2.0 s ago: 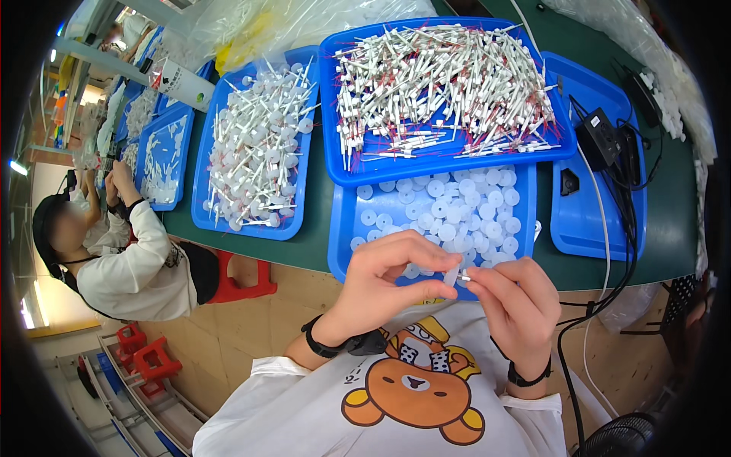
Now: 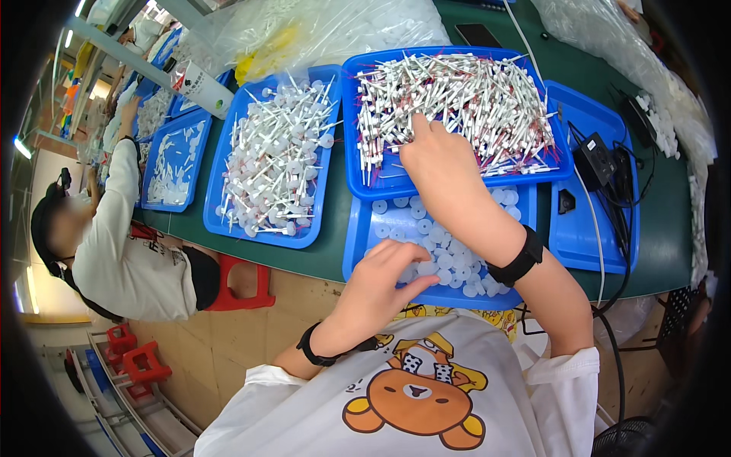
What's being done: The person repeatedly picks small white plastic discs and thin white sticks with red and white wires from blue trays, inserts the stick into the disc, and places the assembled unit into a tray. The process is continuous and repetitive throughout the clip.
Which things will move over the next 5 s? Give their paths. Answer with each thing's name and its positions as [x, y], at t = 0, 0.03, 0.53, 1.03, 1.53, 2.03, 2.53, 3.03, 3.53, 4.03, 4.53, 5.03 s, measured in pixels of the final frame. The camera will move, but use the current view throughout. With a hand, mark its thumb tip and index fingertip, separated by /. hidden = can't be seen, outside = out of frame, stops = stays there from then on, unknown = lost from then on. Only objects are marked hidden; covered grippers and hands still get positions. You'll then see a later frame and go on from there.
white plastic disc: [426, 268] [426, 269] [439, 287] [452, 302] [457, 295] [453, 289] [440, 301] [432, 265] hidden hidden hidden hidden
white stick with wires: hidden hidden [453, 229] [524, 270] [503, 286] [497, 298] [481, 304] [462, 257] hidden hidden hidden hidden
white plastic disc: hidden hidden hidden hidden hidden hidden hidden hidden hidden hidden [416, 249] [434, 253]
white stick with wires: hidden hidden hidden hidden hidden hidden hidden hidden hidden hidden [479, 177] [483, 259]
left hand: [429, 281]/[424, 260] [431, 282]/[425, 261] [450, 313]/[439, 273] [462, 335]/[449, 289] [467, 326]/[455, 284] [466, 315]/[444, 283] [461, 328]/[429, 293] [443, 275]/[411, 252] [357, 188]/[335, 151] [418, 259]/[416, 237] [413, 262]/[414, 237] [434, 268]/[435, 240]
right hand: [422, 170]/[419, 164] [422, 170]/[419, 165] [464, 243]/[467, 230] [514, 279]/[526, 248] [482, 296]/[504, 269] [472, 302]/[475, 287] [454, 307]/[458, 291] [486, 283]/[489, 241] [457, 286]/[450, 273] [452, 167]/[454, 159] [483, 184]/[485, 177] [491, 271]/[488, 252]

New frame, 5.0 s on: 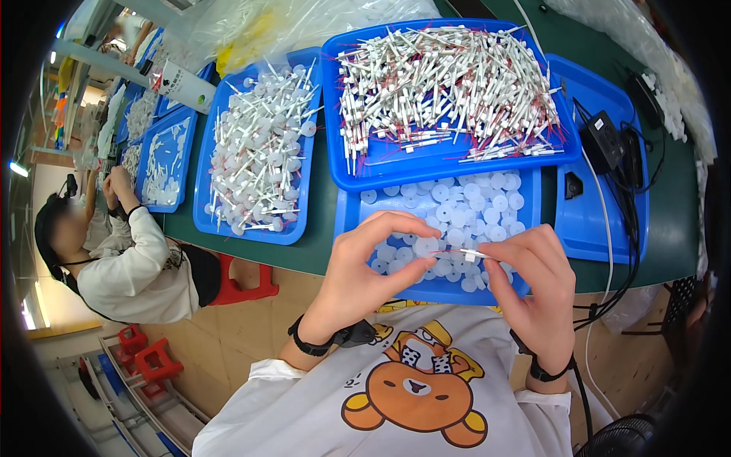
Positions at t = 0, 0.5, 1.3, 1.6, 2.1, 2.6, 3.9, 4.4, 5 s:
white plastic disc: [427, 247] [431, 248] [444, 291] [441, 279] [248, 126] hidden hidden hidden hidden
white stick with wires: [481, 255] [475, 258] [477, 288] [454, 280] hidden hidden hidden hidden hidden
white plastic disc: hidden hidden hidden hidden hidden hidden [417, 248] [439, 273] [439, 268]
white stick with wires: hidden hidden hidden hidden hidden hidden [511, 116] [521, 268] [525, 288]
left hand: [428, 263]/[428, 234] [429, 270]/[436, 234] [443, 302]/[445, 275] [436, 294]/[441, 270] [274, 146]/[249, 120] [417, 262]/[420, 234] [417, 271]/[413, 233] [432, 302]/[417, 260] [434, 292]/[416, 253]
right hand: [491, 266]/[486, 248] [493, 283]/[483, 255] [460, 292]/[463, 280] [451, 287]/[453, 275] [482, 276]/[484, 253] [498, 209]/[500, 205] [522, 110]/[518, 96] [538, 265]/[526, 250] [532, 293]/[530, 278]

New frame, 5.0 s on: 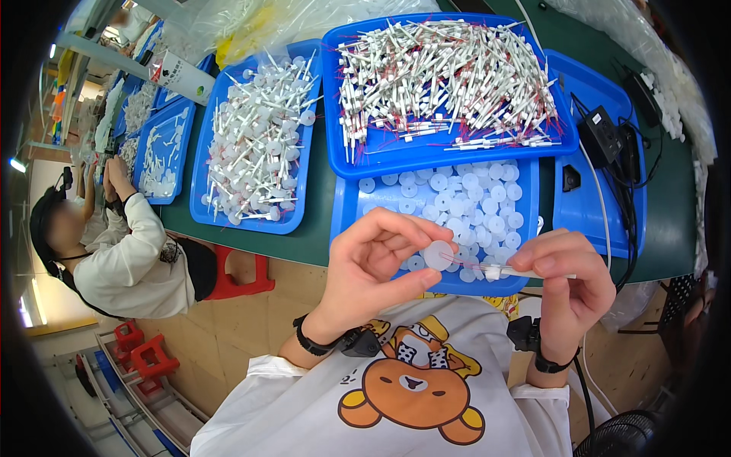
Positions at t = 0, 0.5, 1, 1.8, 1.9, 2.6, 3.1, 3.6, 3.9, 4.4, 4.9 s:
white plastic disc: [439, 255] [447, 261] [445, 257] [453, 254] [453, 254] [455, 272] [454, 286] [305, 150] hidden hidden hidden
white stick with wires: [525, 273] [529, 266] [521, 268] [477, 254] [480, 257] [474, 277] [469, 284] [330, 140] hidden hidden hidden
left hand: [434, 279]/[415, 240] [435, 287]/[435, 245] [434, 274]/[435, 235] [443, 278]/[447, 236] [444, 279]/[447, 236] [448, 290]/[451, 258] [447, 305]/[450, 276] [301, 168]/[289, 146] [271, 135]/[258, 111] [436, 254]/[435, 230] [416, 258]/[427, 239]
right hand: [533, 279]/[530, 263] [536, 270]/[534, 254] [521, 273]/[522, 256] [491, 277]/[481, 237] [486, 275]/[477, 240] [463, 284]/[472, 266] [458, 295]/[466, 280] [495, 269]/[507, 228] [487, 269]/[486, 253] [531, 185]/[533, 176] [536, 155]/[535, 141]

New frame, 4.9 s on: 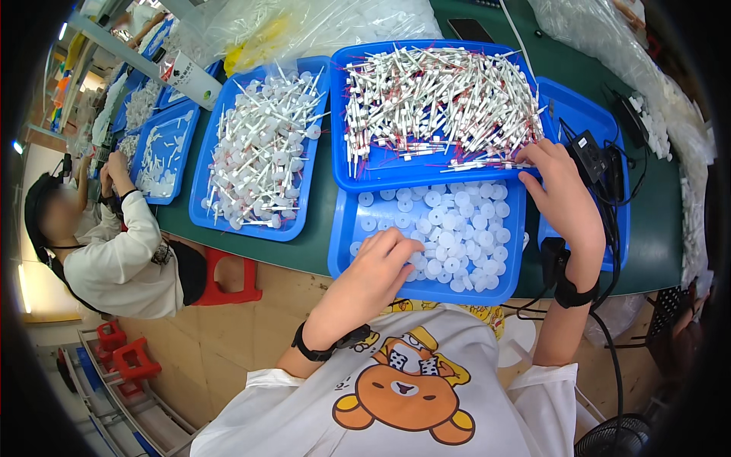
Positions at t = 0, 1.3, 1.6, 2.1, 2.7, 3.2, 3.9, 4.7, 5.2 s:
white plastic disc: hidden [439, 258] [440, 255] [454, 277] [445, 313] [406, 263] hidden hidden hidden
white stick with wires: hidden [482, 261] [481, 265] [470, 279] [458, 314] [430, 269] hidden hidden hidden
left hand: [409, 269]/[420, 251] [431, 274]/[437, 238] [432, 276]/[438, 239] [444, 296]/[454, 263] [437, 325]/[446, 302] [393, 271]/[398, 245] [423, 271]/[431, 246] [430, 262]/[431, 247] [429, 262]/[422, 244]
right hand: [524, 176]/[523, 163] [500, 290]/[495, 257] [496, 293]/[494, 262] [487, 301]/[482, 266] [467, 322]/[465, 300] [452, 294]/[454, 268] [521, 205]/[521, 194] [511, 141]/[512, 132] [517, 150]/[514, 139]

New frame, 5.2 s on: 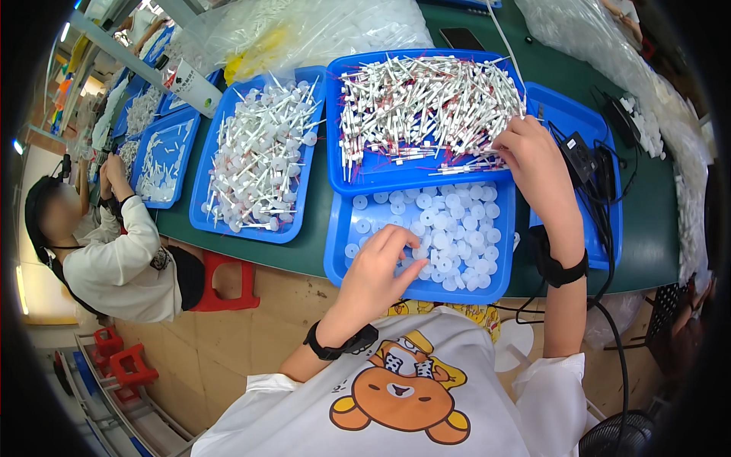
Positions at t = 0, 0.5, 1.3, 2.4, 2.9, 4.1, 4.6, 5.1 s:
white plastic disc: hidden [417, 245] [422, 234] [418, 238] [437, 237] [442, 255] [444, 266] [444, 271]
white stick with wires: hidden [549, 188] [537, 313] [516, 297] [495, 259] [457, 258] [459, 266] [454, 269]
left hand: [421, 263]/[414, 246] [420, 255]/[412, 243] [424, 244]/[413, 234] [420, 252]/[420, 228] [427, 251]/[434, 223] [436, 271]/[444, 241] [435, 278]/[442, 257] [436, 280]/[443, 261]
right hand: [505, 153]/[501, 142] [556, 207]/[559, 195] [529, 321]/[536, 316] [517, 308]/[518, 291] [491, 268]/[490, 245] [466, 271]/[464, 256] [461, 276]/[459, 261] [458, 278]/[453, 266]

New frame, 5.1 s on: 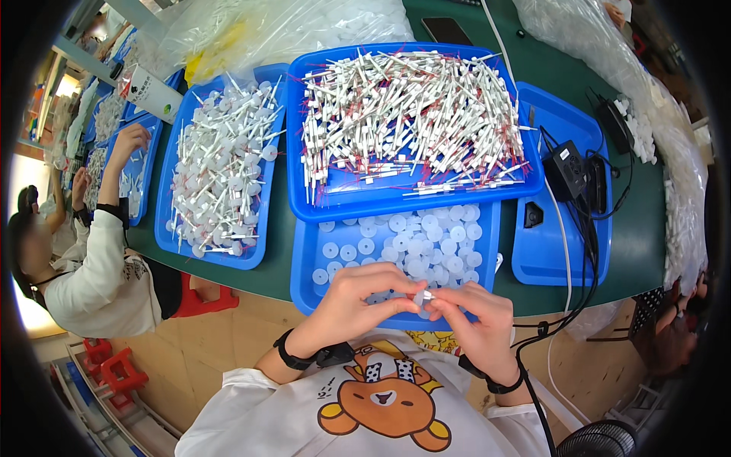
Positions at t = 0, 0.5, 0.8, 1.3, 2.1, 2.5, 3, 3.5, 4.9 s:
white stick with wires: hidden hidden hidden hidden hidden hidden [453, 169] [481, 216] [436, 293]
left hand: [412, 307]/[419, 287] [407, 302]/[414, 278] [404, 311]/[413, 292] [408, 314]/[412, 291] [238, 173]/[223, 142] [391, 271]/[395, 251] [402, 279]/[399, 264] [394, 288]/[404, 272] [395, 292]/[406, 266]
right hand: [436, 305]/[431, 293] [440, 306]/[441, 288] [438, 310]/[437, 296] [436, 307]/[432, 293] [475, 276]/[470, 264] [486, 227]/[486, 217] [458, 172]/[456, 165] [477, 224]/[482, 209] [449, 309]/[440, 287]

